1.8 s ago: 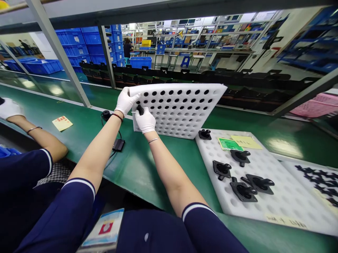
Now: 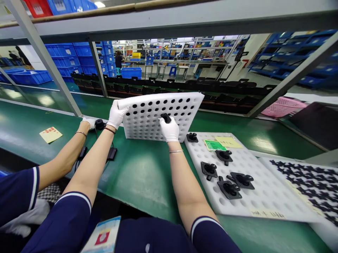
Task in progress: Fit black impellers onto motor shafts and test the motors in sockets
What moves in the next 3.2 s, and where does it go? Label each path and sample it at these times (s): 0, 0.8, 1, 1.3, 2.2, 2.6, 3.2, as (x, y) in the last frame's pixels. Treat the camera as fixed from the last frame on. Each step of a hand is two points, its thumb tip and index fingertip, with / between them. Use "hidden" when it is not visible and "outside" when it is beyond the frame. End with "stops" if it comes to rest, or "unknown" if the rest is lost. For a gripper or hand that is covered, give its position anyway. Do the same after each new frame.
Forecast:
small black plastic part: (166, 118) (179, 115) (188, 120) (190, 117) (188, 108) (189, 112) (172, 107)
right hand: (161, 118)/(162, 119) (174, 117)/(175, 119) (180, 118)/(180, 118) (184, 116)/(184, 117) (183, 112)/(184, 113) (180, 111)/(181, 113) (169, 111)/(171, 113)

